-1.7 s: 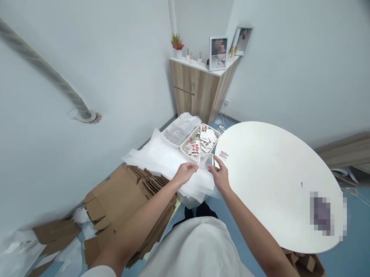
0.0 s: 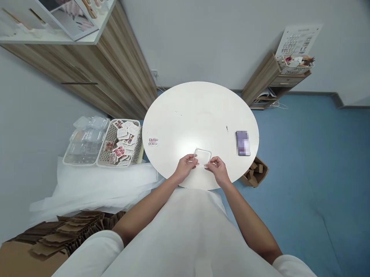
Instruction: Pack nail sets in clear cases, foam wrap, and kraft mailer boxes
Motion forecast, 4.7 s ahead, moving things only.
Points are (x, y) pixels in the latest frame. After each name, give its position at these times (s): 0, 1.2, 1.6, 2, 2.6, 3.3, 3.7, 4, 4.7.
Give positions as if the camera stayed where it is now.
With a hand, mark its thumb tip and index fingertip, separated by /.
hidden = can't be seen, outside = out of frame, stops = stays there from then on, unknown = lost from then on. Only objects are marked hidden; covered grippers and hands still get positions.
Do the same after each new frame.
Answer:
left hand: (198, 161)/(198, 157) (200, 176)/(201, 155) (199, 176)/(200, 156) (200, 176)/(199, 155) (199, 177)/(198, 157) (199, 174)/(197, 154) (196, 168)/(196, 155) (195, 169)/(195, 164) (193, 170)/(193, 165)
right hand: (209, 164)/(212, 163) (212, 165)/(214, 165) (210, 180)/(208, 160) (207, 175)/(207, 162) (206, 176)/(206, 163) (206, 171)/(206, 159) (208, 166)/(207, 156) (211, 153)/(207, 155) (207, 152)/(202, 155)

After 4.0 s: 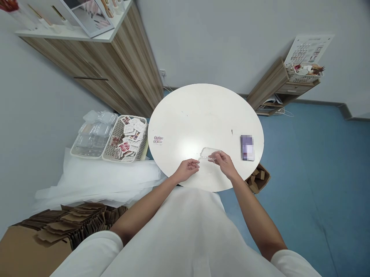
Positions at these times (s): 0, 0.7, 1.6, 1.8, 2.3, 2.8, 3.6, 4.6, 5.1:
white card of pink press-on nails: (158, 140) (158, 140) (158, 140) (158, 140) (158, 140) (158, 140) (152, 135) (154, 140) (180, 158)
left hand: (199, 170)/(199, 164) (197, 170)/(197, 165) (200, 166)/(199, 161) (199, 167)/(198, 161) (199, 169)/(198, 163) (190, 166)/(189, 160) (157, 145)/(156, 135) (159, 150)/(159, 138) (180, 165)/(181, 152)
right hand: (216, 154)/(212, 156) (211, 153)/(207, 156) (208, 165)/(208, 165) (207, 167)/(208, 163) (208, 170)/(208, 168) (210, 166)/(210, 159) (163, 146)/(166, 137) (167, 150)/(168, 140) (189, 165)/(190, 153)

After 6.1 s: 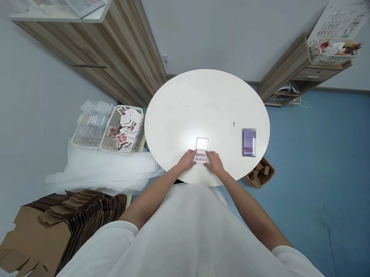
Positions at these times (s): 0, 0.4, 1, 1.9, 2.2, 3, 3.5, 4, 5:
left hand: (195, 163)/(198, 151) (195, 163)/(199, 151) (194, 163)/(194, 155) (194, 156)/(194, 153) (195, 157)/(195, 153) (195, 157)/(196, 154) (195, 157)/(195, 153) (195, 155)/(196, 152) (198, 160)/(198, 158)
right hand: (206, 164)/(205, 153) (206, 164)/(205, 152) (206, 163)/(209, 151) (208, 159)/(208, 152) (214, 151)/(209, 149) (213, 150)/(210, 145) (212, 153)/(209, 151) (211, 158)/(211, 150) (210, 158)/(212, 149)

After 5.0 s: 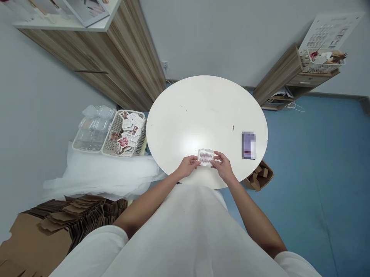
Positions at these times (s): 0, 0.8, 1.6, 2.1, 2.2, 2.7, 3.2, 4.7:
clear plastic hinged case: (206, 158) (186, 154) (159, 140) (156, 136) stops
white card of pink press-on nails: (206, 158) hidden hidden (156, 136) stops
left hand: (201, 163)/(200, 161) (184, 163)/(182, 150) (159, 147)/(157, 138) (155, 143)/(154, 135) (155, 143)/(154, 135) (155, 146)/(152, 136) (153, 163)/(148, 155) (111, 173)/(112, 175)
right hand: (212, 160)/(213, 152) (192, 160)/(193, 151) (165, 146)/(164, 138) (162, 144)/(161, 135) (162, 144)/(161, 135) (164, 147)/(165, 137) (168, 155)/(166, 146) (123, 172)/(116, 166)

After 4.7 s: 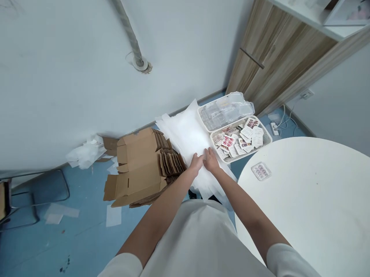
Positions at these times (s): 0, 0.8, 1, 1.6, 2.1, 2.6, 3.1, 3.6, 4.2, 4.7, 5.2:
white foam wrap sheet: (194, 142) (193, 141) (194, 139) (196, 140) (192, 146) (183, 155) (205, 174) (272, 229) outside (335, 234) (311, 239)
left hand: (203, 156)/(197, 153) (202, 153)/(194, 149) (202, 153)/(193, 148) (193, 145)/(196, 149) (179, 142)/(182, 139) (157, 145)/(169, 138) (182, 160)/(202, 162) (284, 230)/(301, 242) outside (308, 238)/(296, 232) (303, 247)/(298, 236)
right hand: (205, 161)/(204, 150) (206, 150)/(204, 151) (210, 148)/(207, 148) (201, 158)/(198, 153) (200, 156)/(200, 149) (197, 162)/(199, 154) (255, 180)/(221, 166) outside/(355, 248) outside outside unknown

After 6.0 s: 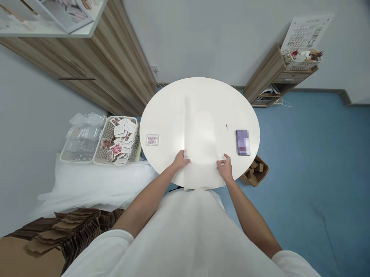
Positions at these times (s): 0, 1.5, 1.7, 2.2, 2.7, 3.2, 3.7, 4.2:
clear plastic hinged case: (152, 140) (152, 140) (152, 140) (153, 140) (160, 141) (198, 154) (202, 156) (201, 157)
white card of pink press-on nails: (152, 140) (152, 140) (152, 140) (153, 140) (160, 141) (198, 154) (202, 156) (201, 157)
left hand: (191, 161)/(187, 152) (185, 164)/(182, 150) (162, 153)/(153, 143) (148, 148)/(147, 140) (155, 150)/(156, 141) (190, 164)/(192, 153) (195, 168)/(198, 157) (193, 176)/(195, 168)
right hand: (219, 161)/(224, 154) (201, 166)/(203, 155) (188, 162)/(188, 154) (155, 148)/(160, 143) (161, 152)/(163, 143) (204, 168)/(202, 155) (209, 170)/(206, 157) (206, 180)/(204, 174)

